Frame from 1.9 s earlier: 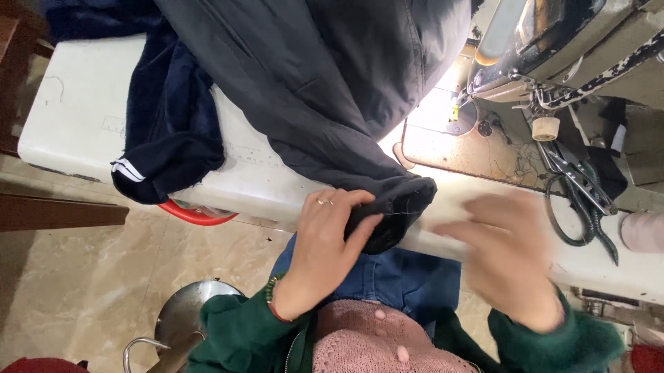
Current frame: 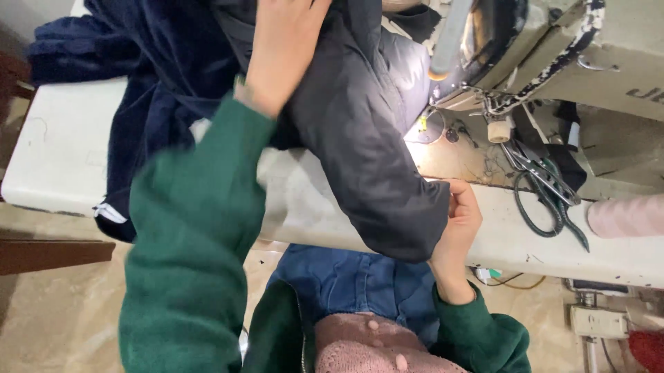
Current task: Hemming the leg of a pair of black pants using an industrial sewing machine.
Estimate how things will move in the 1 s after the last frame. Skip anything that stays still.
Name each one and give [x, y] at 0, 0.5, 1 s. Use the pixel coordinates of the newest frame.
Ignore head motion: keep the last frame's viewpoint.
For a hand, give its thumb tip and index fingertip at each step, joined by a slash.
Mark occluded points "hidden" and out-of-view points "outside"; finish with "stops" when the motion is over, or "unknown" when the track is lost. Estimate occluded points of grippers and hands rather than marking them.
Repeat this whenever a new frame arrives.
black pants: [348, 119] [334, 114] [311, 108]
right hand: [433, 186]/[433, 191] [431, 192]/[431, 195] [416, 199]/[418, 202]

